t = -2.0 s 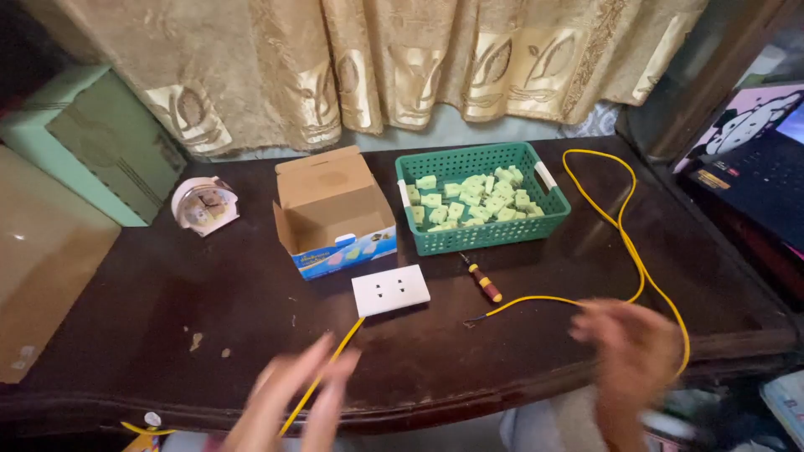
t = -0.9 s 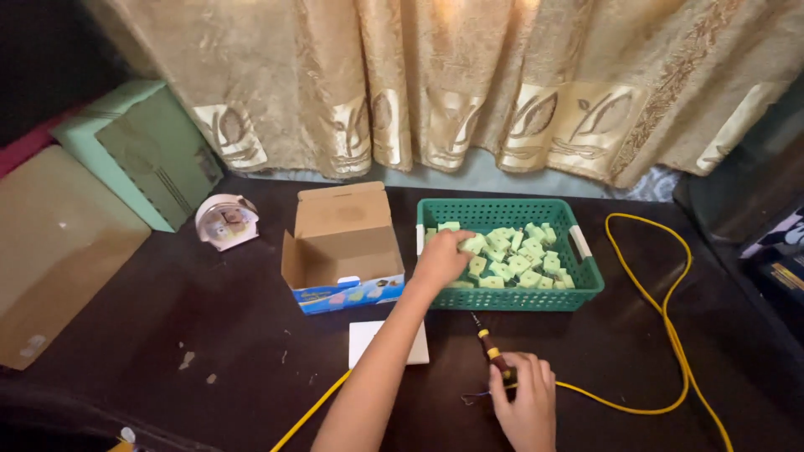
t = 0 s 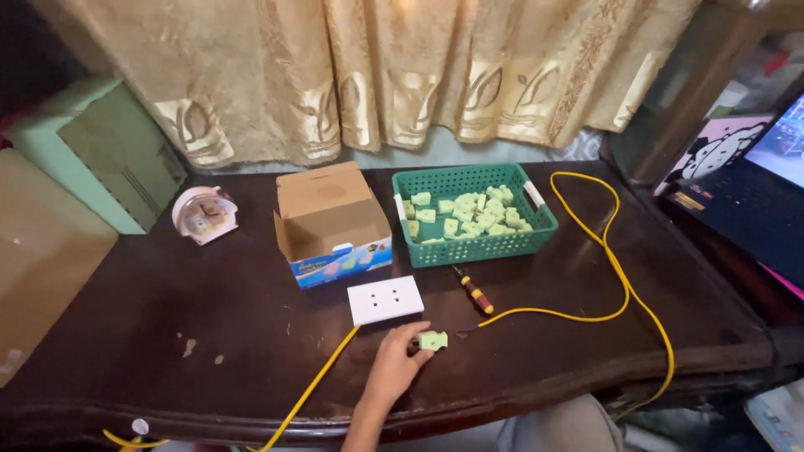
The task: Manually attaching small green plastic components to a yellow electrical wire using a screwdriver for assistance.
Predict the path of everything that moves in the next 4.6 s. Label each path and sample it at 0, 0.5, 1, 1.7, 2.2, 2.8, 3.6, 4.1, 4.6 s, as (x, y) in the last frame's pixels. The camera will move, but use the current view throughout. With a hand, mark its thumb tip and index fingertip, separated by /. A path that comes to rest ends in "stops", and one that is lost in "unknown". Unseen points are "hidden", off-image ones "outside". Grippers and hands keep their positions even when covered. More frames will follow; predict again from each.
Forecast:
red and yellow screwdriver: (474, 291) (476, 296) (484, 293) (478, 305) (454, 305) (449, 305) (444, 312) stops

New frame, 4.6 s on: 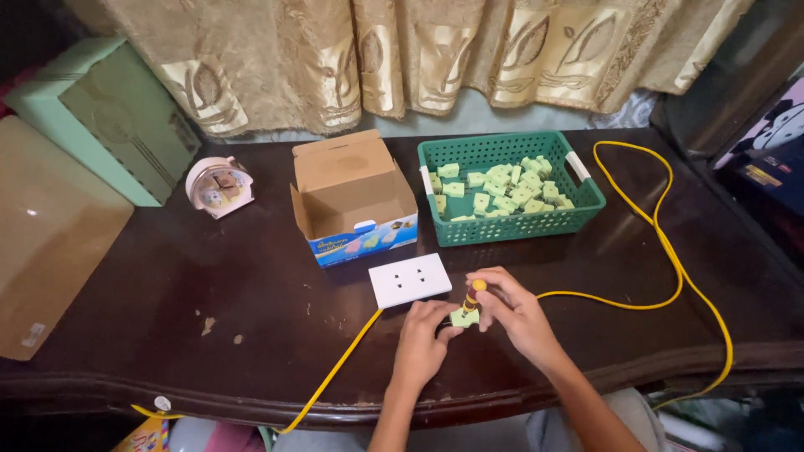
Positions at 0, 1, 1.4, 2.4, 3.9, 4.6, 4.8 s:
right hand: (482, 292)/(468, 280) (487, 282)/(469, 266) (477, 283)/(477, 282) (490, 279)/(469, 263) (491, 272)/(468, 256) (487, 277)/(468, 260) (487, 277)/(475, 265)

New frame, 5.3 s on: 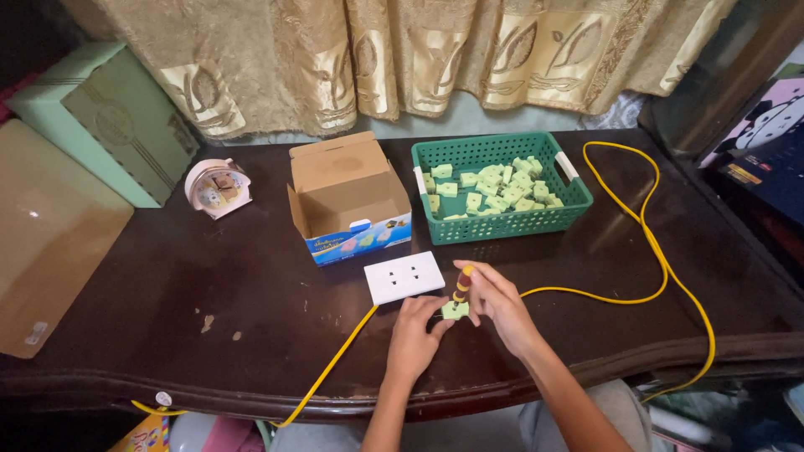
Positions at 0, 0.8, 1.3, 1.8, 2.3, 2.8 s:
light green plug body: (455, 310) (453, 311) (455, 312) (456, 310) (453, 332) (456, 329)
red and yellow screwdriver: (462, 286) (465, 282) (468, 281) (487, 270) (483, 281) (489, 281)
left hand: (449, 322)/(449, 299) (450, 322)/(449, 300) (454, 323)/(451, 301) (452, 325)/(443, 289) (449, 346)/(436, 301) (470, 336)/(456, 319)
right hand: (473, 274)/(454, 263) (479, 266)/(460, 251) (476, 272)/(462, 262) (495, 264)/(487, 260) (492, 273)/(486, 271) (499, 274)/(491, 272)

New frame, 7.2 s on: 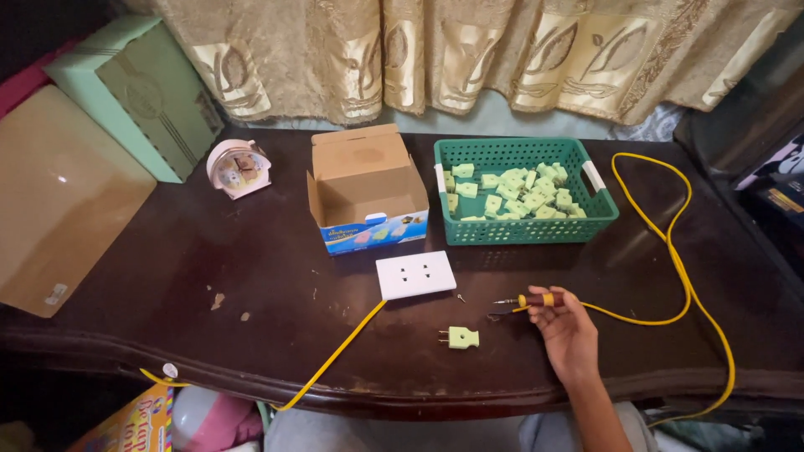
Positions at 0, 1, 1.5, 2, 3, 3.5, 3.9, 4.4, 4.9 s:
light green plug body: (462, 338) (462, 338) (467, 336) (470, 330) (467, 325) stops
red and yellow screwdriver: (538, 300) (537, 299) (523, 298) (522, 285) (511, 298) stops
white socket box with yellow cord: (416, 274) (416, 274) (416, 274) (412, 279) (384, 277) stops
left hand: outside/(299, 449) (475, 398)/(467, 365) (463, 349)/(460, 326) (414, 300)/(399, 258) (465, 339)/(462, 319) (470, 347)/(473, 340) (468, 339)/(460, 331) (465, 331)/(463, 319) (447, 319)/(448, 317)
right hand: (565, 296)/(549, 291) (562, 310)/(557, 302) (520, 311)/(529, 297) (522, 293)/(528, 283) (507, 301)/(506, 293) stops

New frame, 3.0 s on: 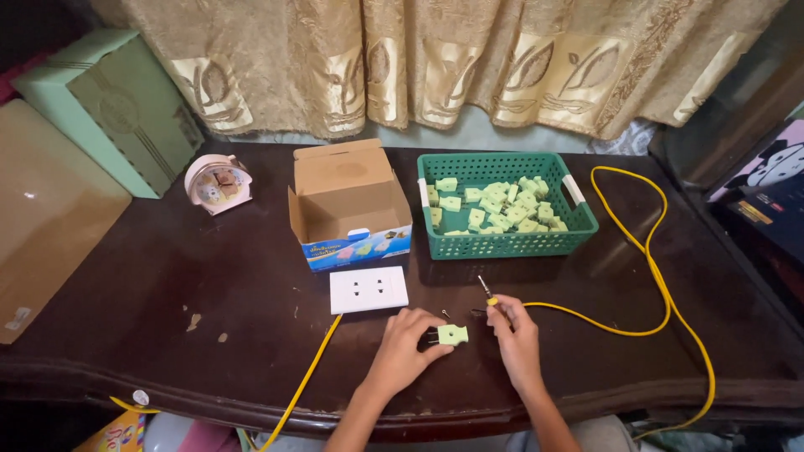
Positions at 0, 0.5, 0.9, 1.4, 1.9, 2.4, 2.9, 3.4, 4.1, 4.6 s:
red and yellow screwdriver: (495, 306) (495, 306) (495, 309) (494, 307) (496, 308) (495, 309) (490, 312) (484, 320) (478, 321) (477, 321)
brass plug prong: hidden hidden hidden hidden (438, 327) (439, 325) (438, 295) (443, 300) stops
left hand: (451, 349)/(447, 328) (455, 356)/(458, 349) (453, 348)/(445, 341) (450, 340)/(448, 328) (432, 329)/(433, 327) (433, 325)/(431, 330) (431, 305)/(433, 307) (443, 311)/(444, 300) (444, 312)/(446, 304) (443, 311)/(447, 308)
right hand: (492, 310)/(491, 301) (492, 309)/(490, 302) (491, 310)/(489, 304) (490, 312)/(488, 303) (489, 311)/(487, 304) (489, 310)/(486, 304) (487, 310)/(480, 311) (473, 319)/(474, 314) (468, 325)/(466, 312) (468, 323)/(468, 308)

